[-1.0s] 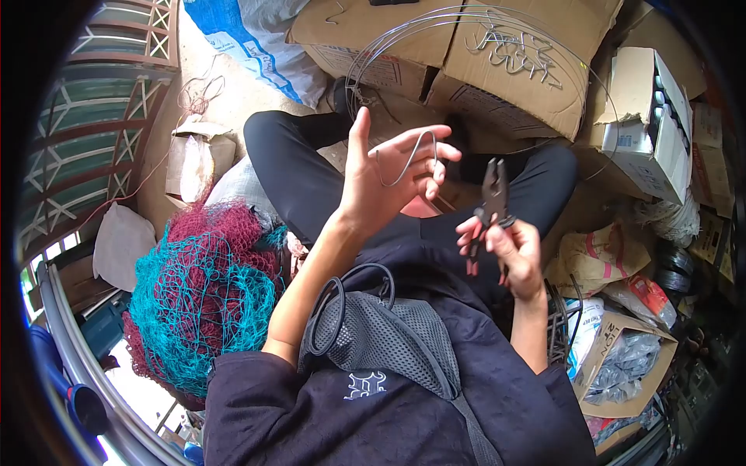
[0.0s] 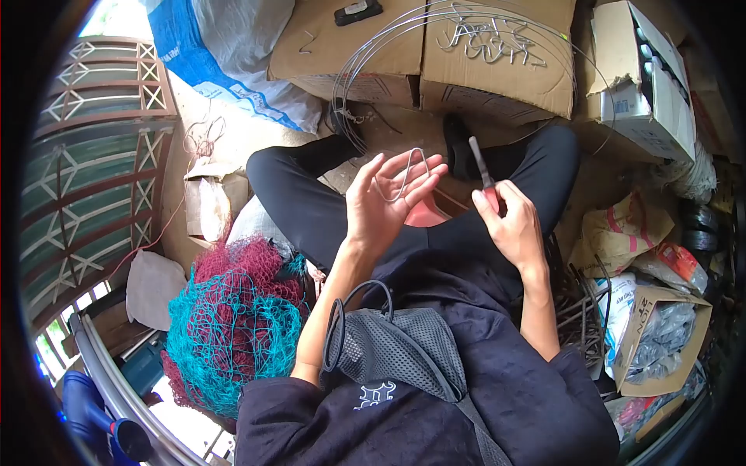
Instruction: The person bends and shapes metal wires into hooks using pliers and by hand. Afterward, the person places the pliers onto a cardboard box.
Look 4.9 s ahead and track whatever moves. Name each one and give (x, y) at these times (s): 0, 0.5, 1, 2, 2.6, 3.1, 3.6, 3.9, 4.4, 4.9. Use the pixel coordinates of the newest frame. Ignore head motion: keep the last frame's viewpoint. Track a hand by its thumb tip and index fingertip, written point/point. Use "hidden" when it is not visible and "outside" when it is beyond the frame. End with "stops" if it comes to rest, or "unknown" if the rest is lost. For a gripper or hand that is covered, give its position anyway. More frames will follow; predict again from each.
red and black pliers: (487, 182) (553, 116) (547, 78) stops
bent metal wire hook: (404, 177) (429, 172) (434, 172) (462, 225) (462, 175) (472, 193) (474, 194) (463, 208) (441, 182) (499, 72)
left hand: (385, 153)/(419, 152) (419, 163)/(433, 167) (427, 168)/(436, 174) (465, 227)/(457, 248) (428, 164)/(455, 179) (451, 186)/(459, 200) (459, 190)/(457, 216) (444, 171)/(450, 215) (423, 148)/(423, 172) (401, 170)/(404, 172)
right hand: (481, 198)/(492, 205) (548, 124)/(559, 134) (529, 80)/(536, 88) (469, 213)/(472, 253) (509, 178)/(475, 175) (544, 135)/(501, 175) (555, 151)/(505, 195) (552, 156)/(501, 198) (455, 165)/(450, 185) (503, 76)/(494, 83)

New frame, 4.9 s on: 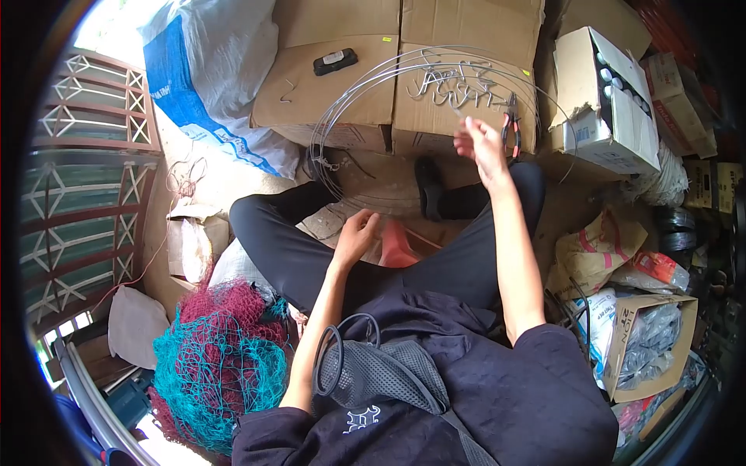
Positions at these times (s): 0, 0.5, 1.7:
bent metal wire hook: (464, 118) (487, 134) (480, 136)
right hand: (468, 122)/(459, 128) (483, 125)/(483, 126) (476, 133)/(469, 128)

